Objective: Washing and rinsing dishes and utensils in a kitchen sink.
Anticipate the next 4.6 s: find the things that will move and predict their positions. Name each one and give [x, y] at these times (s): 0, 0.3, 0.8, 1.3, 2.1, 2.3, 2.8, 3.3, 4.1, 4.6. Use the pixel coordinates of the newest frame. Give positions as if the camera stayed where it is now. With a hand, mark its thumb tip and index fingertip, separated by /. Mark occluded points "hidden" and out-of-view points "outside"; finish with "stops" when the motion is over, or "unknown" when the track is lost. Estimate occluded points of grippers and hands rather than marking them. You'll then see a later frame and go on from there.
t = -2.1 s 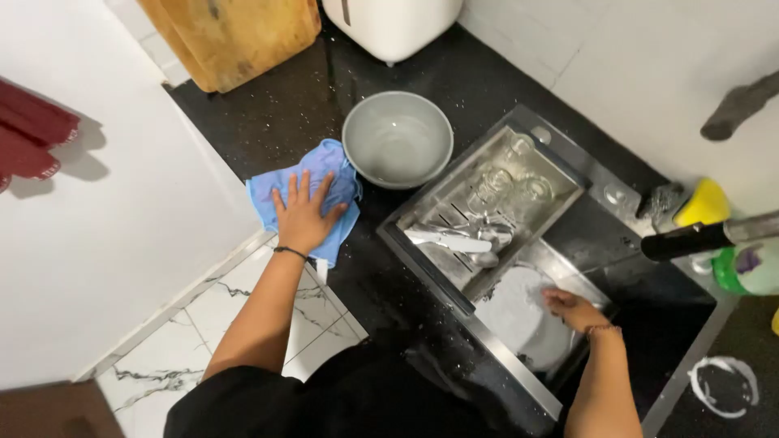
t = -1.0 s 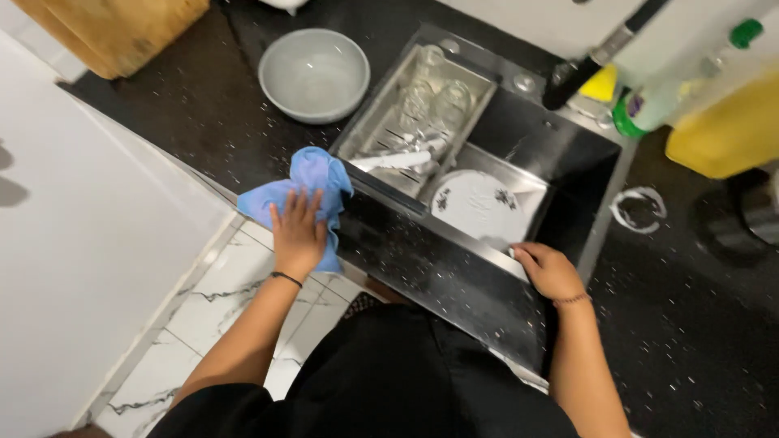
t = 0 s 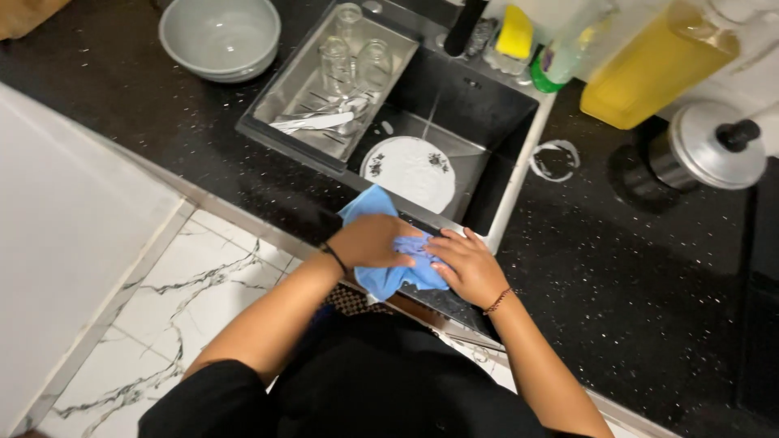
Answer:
blue cleaning cloth: [392, 248] [398, 267] [415, 263] [501, 269] [393, 256] [388, 268] [386, 256] [322, 215] [362, 162] [379, 200]
left hand: [411, 264]/[418, 237] [408, 192]/[410, 176] [366, 190]/[366, 179] [386, 219]/[383, 192] [362, 257]/[386, 224] [361, 260]/[395, 229] [327, 238]/[341, 219] [252, 259]/[241, 218] [289, 287]/[268, 260] [303, 295]/[270, 262]
right hand: [435, 267]/[429, 250] [441, 268]/[438, 244] [463, 269]/[456, 259] [543, 280]/[539, 261] [421, 314]/[425, 273] [421, 303]/[427, 299] [464, 275]/[465, 263] [310, 261]/[297, 219] [371, 125]/[374, 129] [384, 151]/[376, 156]

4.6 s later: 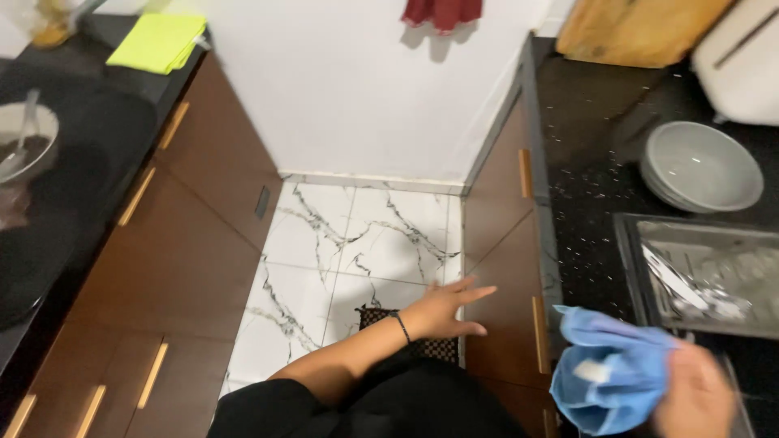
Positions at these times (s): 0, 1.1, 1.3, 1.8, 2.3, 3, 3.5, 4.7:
blue cleaning cloth: [612, 369] outside outside outside outside outside outside outside
left hand: [482, 335]/[493, 291] [605, 437]/outside [603, 399]/[624, 395] [600, 389]/[618, 381] [608, 395]/[620, 385] [606, 400]/[612, 391] [591, 425]/[622, 412] [558, 422]/[571, 420]
right hand: [677, 353]/[660, 345] outside outside outside outside outside outside outside

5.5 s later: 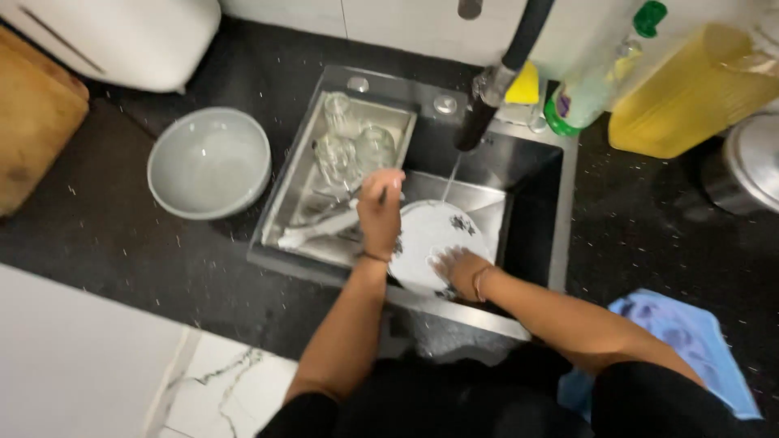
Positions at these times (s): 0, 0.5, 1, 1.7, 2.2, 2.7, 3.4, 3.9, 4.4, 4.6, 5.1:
white plate with black flowers: [436, 246] [437, 248] [439, 247] [438, 230] [473, 215] [454, 208] [434, 190] [440, 192] [486, 161] [483, 164] [452, 201]
left hand: [395, 180]/[399, 176] [400, 179]/[404, 178] [402, 183]/[405, 179] [402, 181]/[409, 178] [401, 179]/[403, 163] [407, 183]/[420, 184] [393, 180]/[411, 185] [397, 182]/[413, 191] [402, 180]/[414, 173] [406, 181]/[417, 175] [409, 187]/[420, 188]
right hand: [455, 293]/[428, 259] [453, 293]/[453, 289] [461, 292]/[449, 285] [462, 255]/[461, 253] [541, 190]/[519, 188] [495, 161]/[485, 162] [455, 174]/[471, 142] [494, 157]/[474, 162] [548, 147]/[526, 144] [548, 147]/[525, 144] [504, 153]/[490, 158]

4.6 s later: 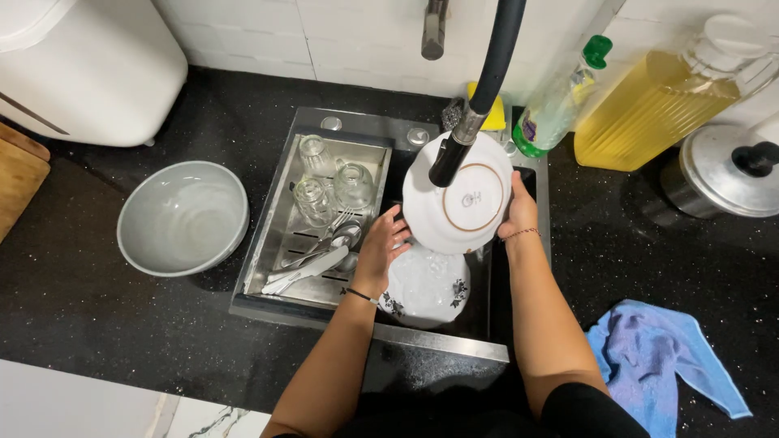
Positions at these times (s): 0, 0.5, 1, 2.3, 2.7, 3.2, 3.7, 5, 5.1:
white plate with black flowers: [459, 192] [434, 229] [411, 221] [418, 221] [429, 225] [431, 241] [442, 241] [423, 224] [421, 225]
left hand: [387, 215]/[397, 208] [391, 219]/[402, 220] [376, 220]/[385, 215] [382, 226]/[388, 218] [399, 233]/[408, 237] [403, 233]/[413, 236] [398, 229]/[407, 227] [379, 229]/[385, 216] [379, 229]/[383, 215]
right hand: [517, 172]/[496, 171] [478, 181]/[465, 185] [400, 242]/[403, 197] [395, 271]/[391, 216] [405, 251]/[400, 211] [465, 192]/[456, 196] [480, 202]/[468, 202] [413, 287]/[413, 233] [417, 280]/[424, 228]

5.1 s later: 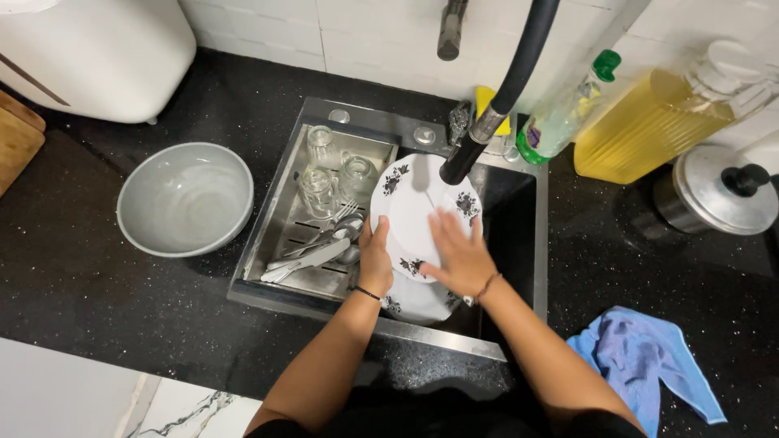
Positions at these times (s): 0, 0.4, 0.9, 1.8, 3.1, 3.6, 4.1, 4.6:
white plate with black flowers: [426, 217] [426, 216] [442, 224] [497, 214] [605, 232] stops
left hand: [385, 217]/[388, 204] [383, 216]/[387, 204] [385, 220]/[396, 212] [414, 233]/[413, 218] [417, 228]/[413, 215] [415, 227]/[411, 215] [416, 228]/[413, 214] [396, 214]/[400, 205]
right hand: [418, 271]/[429, 220] [430, 297]/[432, 248] [484, 239]/[467, 235] [532, 240]/[542, 206] [659, 258]/[634, 249] [649, 255]/[634, 251] [633, 261]/[639, 265] [552, 256]/[571, 244]

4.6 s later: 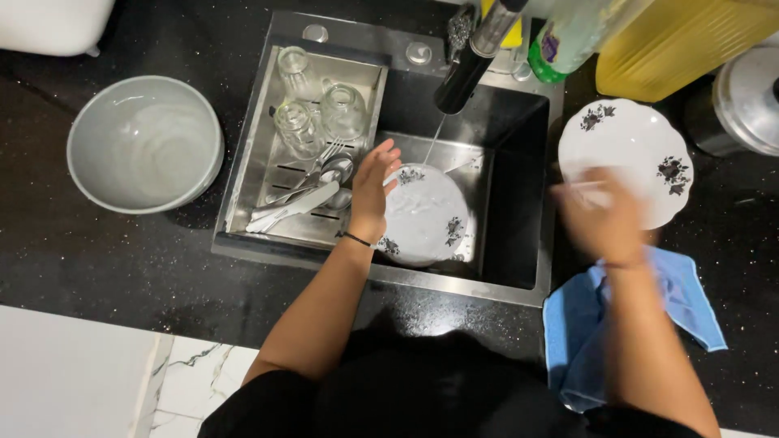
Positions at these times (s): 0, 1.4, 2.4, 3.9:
white plate with black flowers: [421, 215] [416, 219] [452, 182] [427, 170]
left hand: [386, 156]/[391, 145] [377, 154]/[390, 149] [383, 164]/[384, 144] [374, 168]/[391, 180]
right hand: [562, 194]/[584, 180] [457, 262]/[457, 260] [492, 150]/[482, 151] [395, 200]/[392, 157]

